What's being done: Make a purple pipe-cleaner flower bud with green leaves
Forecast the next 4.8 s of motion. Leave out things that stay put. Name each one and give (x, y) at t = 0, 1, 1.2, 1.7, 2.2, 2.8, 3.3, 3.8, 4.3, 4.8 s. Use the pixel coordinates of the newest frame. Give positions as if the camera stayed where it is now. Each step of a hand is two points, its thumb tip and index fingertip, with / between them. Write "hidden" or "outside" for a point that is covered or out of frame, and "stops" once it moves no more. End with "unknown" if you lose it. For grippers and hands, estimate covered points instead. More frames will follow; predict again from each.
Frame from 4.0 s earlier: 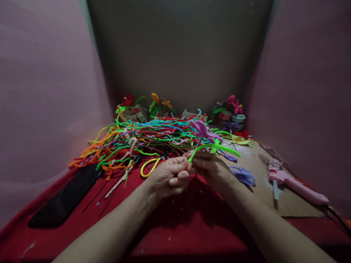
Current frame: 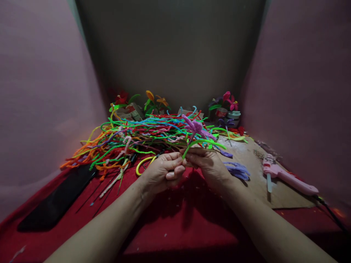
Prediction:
purple pipe-cleaner flower with green leaf and stem: (192, 138) (198, 145) (196, 143) (193, 139) (193, 140) (195, 143) (194, 139) (197, 140) (195, 141) (195, 137)
right hand: (186, 156)/(183, 153) (187, 154)/(185, 158) (186, 155)/(184, 154) (186, 154)/(186, 154) (187, 156)/(183, 154) (186, 156)/(184, 160) (187, 156)/(186, 160) (188, 155)/(187, 159) (187, 157)/(190, 166) (189, 156)/(187, 157)

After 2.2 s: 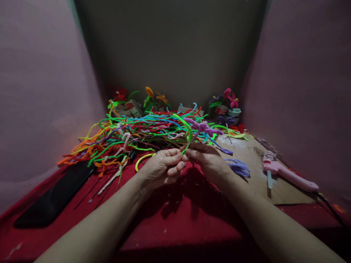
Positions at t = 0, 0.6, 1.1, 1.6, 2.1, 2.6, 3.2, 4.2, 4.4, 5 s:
purple pipe-cleaner flower with green leaf and stem: (193, 136) (195, 139) (194, 135) (197, 136) (196, 136) (195, 133) (202, 140) (194, 137) stops
right hand: (187, 151)/(183, 150) (186, 152)/(184, 156) (186, 152)/(185, 156) (188, 150)/(187, 155) (187, 153)/(190, 162) (189, 152)/(186, 152) (190, 152)/(193, 159) (186, 151)/(186, 159) (186, 153)/(184, 154) (187, 155)/(185, 154)

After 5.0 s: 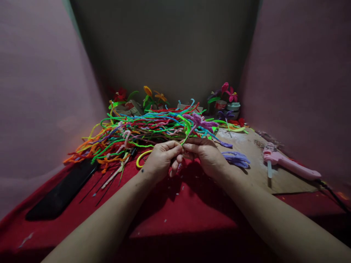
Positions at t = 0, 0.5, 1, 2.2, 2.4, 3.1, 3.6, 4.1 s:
right hand: (184, 147)/(182, 147) (184, 145)/(183, 142) (185, 145)/(184, 151) (185, 145)/(179, 148) (184, 145)/(179, 148) (183, 145)/(178, 142) (184, 142)/(186, 149) (184, 145)/(189, 155)

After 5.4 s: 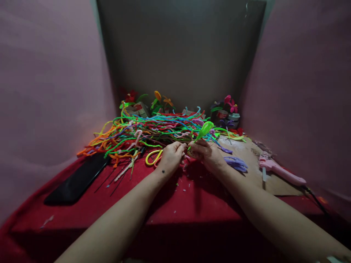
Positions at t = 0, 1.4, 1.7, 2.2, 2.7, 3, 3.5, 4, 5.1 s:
left hand: (186, 144)/(186, 151) (198, 151)/(194, 149) (193, 153)/(192, 154) (190, 147)/(192, 151) (190, 145)/(188, 151) (193, 148)/(189, 156) (191, 147)/(191, 153) (191, 147)/(188, 152) (188, 148)/(188, 154)
right hand: (192, 145)/(193, 148) (193, 149)/(194, 149) (194, 146)/(196, 149) (192, 144)/(192, 151) (191, 146)/(187, 142) (192, 145)/(191, 146) (192, 146)/(190, 152) (191, 147)/(187, 143) (192, 146)/(192, 154)

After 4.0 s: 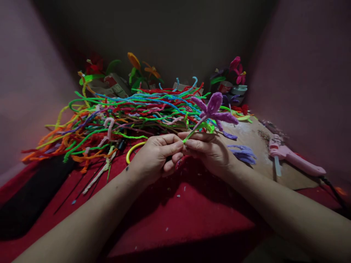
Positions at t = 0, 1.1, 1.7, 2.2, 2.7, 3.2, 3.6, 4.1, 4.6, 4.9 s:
left hand: (186, 143)/(182, 151) (181, 144)/(181, 151) (187, 142)/(183, 151) (184, 148)/(185, 155) (187, 145)/(185, 156) (177, 149)/(179, 151) (180, 146)/(182, 150) (184, 146)/(180, 155) (187, 145)/(184, 157) (188, 151)/(182, 152)
right hand: (186, 143)/(179, 138) (187, 142)/(187, 152) (186, 143)/(187, 144) (186, 146)/(181, 138) (187, 144)/(184, 143) (186, 145)/(184, 148) (185, 146)/(181, 143) (184, 145)/(178, 139) (185, 144)/(183, 148) (187, 143)/(185, 145)

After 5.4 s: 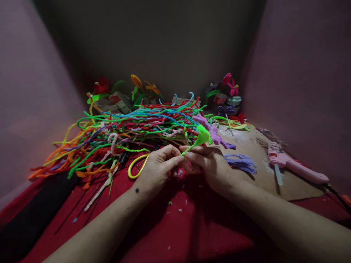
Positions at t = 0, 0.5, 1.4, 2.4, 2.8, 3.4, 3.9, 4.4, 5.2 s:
purple pipe-cleaner flower with green leaf and stem: (202, 137) (201, 135) (199, 135) (198, 135) (196, 133) (200, 132) (196, 134) (196, 134) (190, 137)
right hand: (185, 154)/(180, 153) (184, 155)/(182, 160) (184, 155)/(180, 165) (187, 154)/(192, 170) (186, 156)/(178, 154) (186, 155)/(186, 155) (185, 154)/(180, 154) (185, 156)/(184, 160) (183, 166)/(187, 170)

